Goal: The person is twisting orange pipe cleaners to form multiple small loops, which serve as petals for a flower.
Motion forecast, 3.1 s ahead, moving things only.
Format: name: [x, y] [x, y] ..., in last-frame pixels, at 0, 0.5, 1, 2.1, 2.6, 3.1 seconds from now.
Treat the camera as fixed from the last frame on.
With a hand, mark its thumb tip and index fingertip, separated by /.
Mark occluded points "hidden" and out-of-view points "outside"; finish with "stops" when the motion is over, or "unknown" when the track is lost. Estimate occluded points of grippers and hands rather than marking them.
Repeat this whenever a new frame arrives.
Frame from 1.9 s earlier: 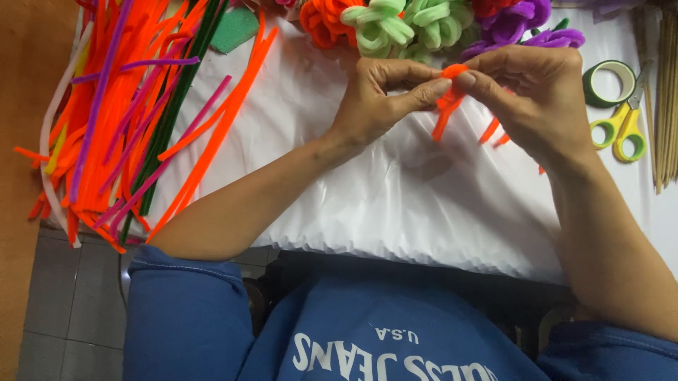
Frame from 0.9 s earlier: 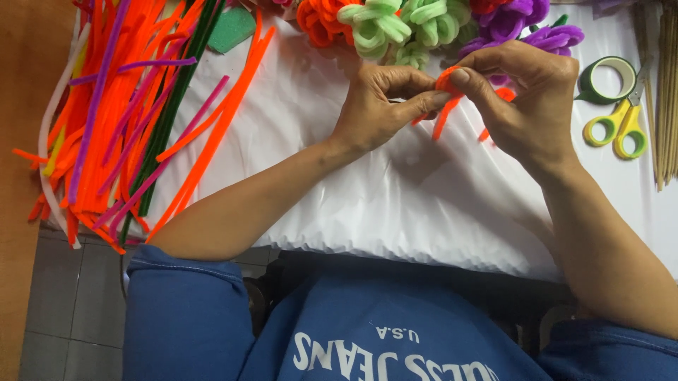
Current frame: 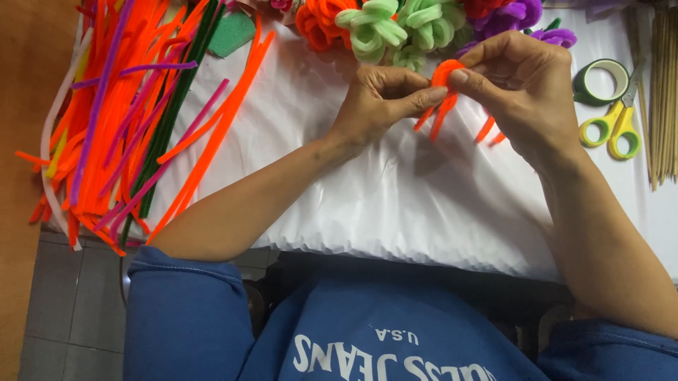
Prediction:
orange pipe cleaner petal: [447, 77] [437, 82] [430, 88] [448, 108] [444, 111] [441, 108]
left hand: [442, 94]/[435, 104] [434, 90]/[438, 49] [432, 98]/[437, 78] [461, 111]/[457, 117] [453, 110]/[454, 115] [449, 104]/[447, 109]
right hand: [449, 77]/[462, 65] [472, 32]/[471, 31] [442, 93]/[447, 86] [460, 109]/[470, 107] [455, 107]/[469, 109] [470, 97]/[466, 104]

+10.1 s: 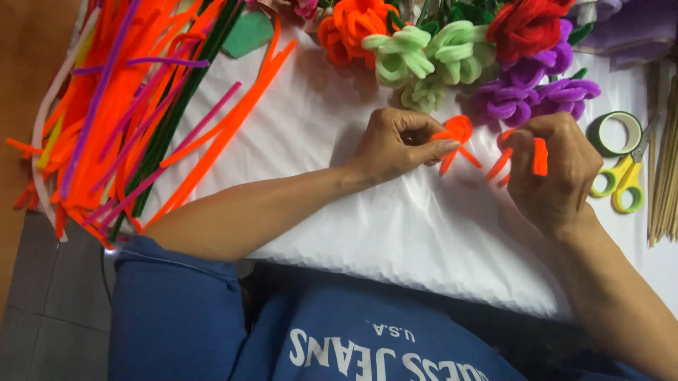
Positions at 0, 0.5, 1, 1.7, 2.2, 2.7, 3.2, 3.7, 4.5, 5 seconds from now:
orange pipe cleaner petal: [447, 139] [443, 133] [448, 138] [461, 138] [463, 149] [461, 151] [460, 152] [465, 144] [474, 148] [462, 156]
left hand: [457, 147]/[450, 150] [453, 137]/[451, 139] [459, 144]/[456, 146] [468, 131]/[475, 119] [469, 158]/[472, 133] [466, 161]/[469, 134] [461, 157]/[455, 153] [458, 155]/[460, 139] [458, 172]/[461, 149] [467, 172]/[470, 152]
right hand: [526, 125]/[521, 139] [483, 135]/[476, 128] [472, 139]/[471, 144] [470, 139]/[479, 141] [476, 159]/[476, 152] [464, 163]/[468, 157] [456, 167]/[467, 165] [477, 154]/[476, 140] [482, 151]/[487, 142] [463, 160]/[480, 154]

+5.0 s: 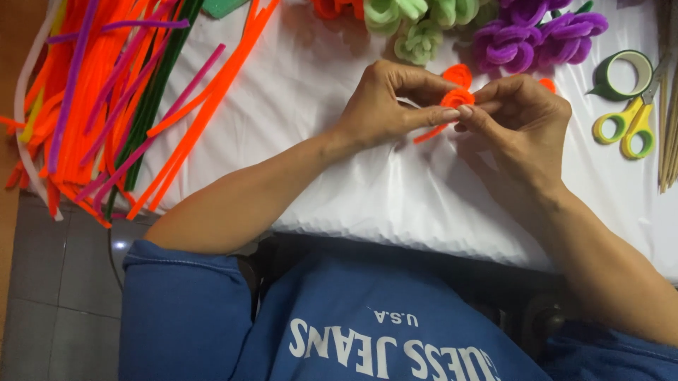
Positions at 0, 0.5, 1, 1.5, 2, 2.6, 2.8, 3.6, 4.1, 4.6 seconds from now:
orange pipe cleaner petal: [458, 103] [458, 96] [457, 98] [450, 90] [438, 100] [432, 92] [433, 95] [451, 75] [497, 86] [441, 64]
left hand: [463, 118]/[465, 96] [457, 108]/[456, 92] [452, 97]/[458, 79] [449, 93]/[446, 90] [454, 112]/[453, 94] [448, 103]/[447, 86] [450, 104]/[449, 92] [448, 91]/[449, 72] [453, 94]/[455, 70] [433, 75]/[435, 50]
right hand: [458, 108]/[477, 101] [445, 117]/[469, 101] [455, 116]/[463, 111] [454, 115]/[458, 109] [453, 116]/[456, 108] [451, 125]/[454, 120] [453, 123]/[456, 120] [455, 119]/[460, 115] [503, 94]/[516, 77] [531, 102]/[523, 102]

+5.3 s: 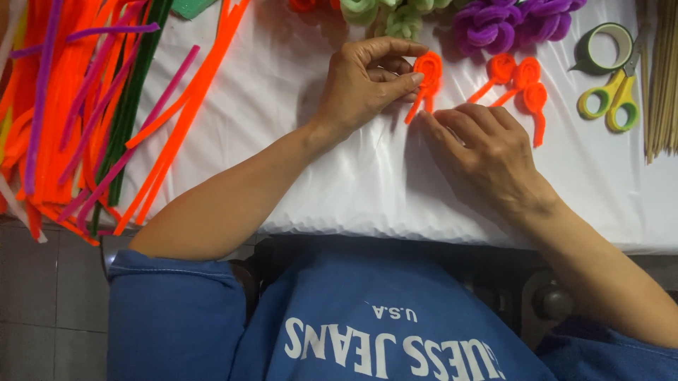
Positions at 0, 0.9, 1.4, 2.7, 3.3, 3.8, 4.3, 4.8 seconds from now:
orange pipe cleaner petal: [428, 67] [418, 77] [427, 75] [420, 77] [425, 117] [447, 81] [430, 60] [421, 45]
orange pipe cleaner petal: [501, 69] [501, 69] [501, 69] [501, 69] [501, 69] [501, 69] [501, 69] [479, 70]
orange pipe cleaner petal: [534, 97] hidden hidden [411, 31] [421, 45] [428, 52] [430, 46] [418, 33]
left hand: [423, 82]/[425, 52] [411, 90]/[419, 78] [421, 88]/[425, 73] [408, 32]/[408, 4] [416, 59]/[423, 39] [425, 59]/[436, 47] [433, 68]/[430, 25] [424, 55]/[419, 15]
right hand: [434, 121]/[423, 114] [542, 78]/[557, 71] [546, 78]/[554, 70] [416, 90]/[429, 71] [422, 125]/[425, 123] [450, 81]/[449, 69] [495, 24]/[502, 23] [483, 99]/[488, 92]

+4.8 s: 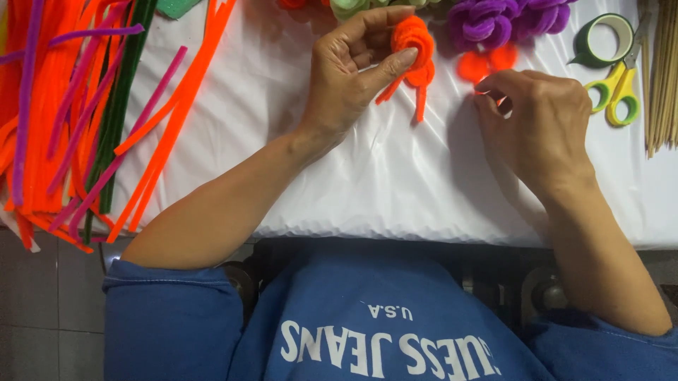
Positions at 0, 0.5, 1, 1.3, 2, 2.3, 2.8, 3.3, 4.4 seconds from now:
orange pipe cleaner petal: [413, 44] [417, 42] [429, 61] [428, 67] [459, 83] [524, 73] [522, 88] stops
orange pipe cleaner petal: [474, 67] [480, 47] [468, 51] [440, 76] [468, 84] [530, 73] [525, 88] stops
orange pipe cleaner petal: [502, 57] [502, 57] [502, 57] [502, 57] [553, 52] [603, 49] [573, 56] [404, 72] [418, 68]
orange pipe cleaner petal: [410, 32] [413, 28] [424, 49] [422, 57] [452, 76] [519, 68] [519, 86] stops
left hand: [416, 55]/[410, 13] [413, 50]/[416, 31] [415, 74]/[419, 42] [421, 83]/[426, 58] [467, 90]/[460, 65] [523, 75]/[515, 52] [533, 70]/[500, 82] [407, 57]/[408, 43] [405, 64]/[395, 65]
right hand: [479, 96]/[484, 90] [509, 81]/[520, 60] [493, 84]/[506, 72] [441, 104]/[462, 91] [577, 82]/[579, 70] [604, 88]/[613, 86] [569, 82]/[585, 87] [454, 68]/[443, 49] [422, 68]/[445, 62]

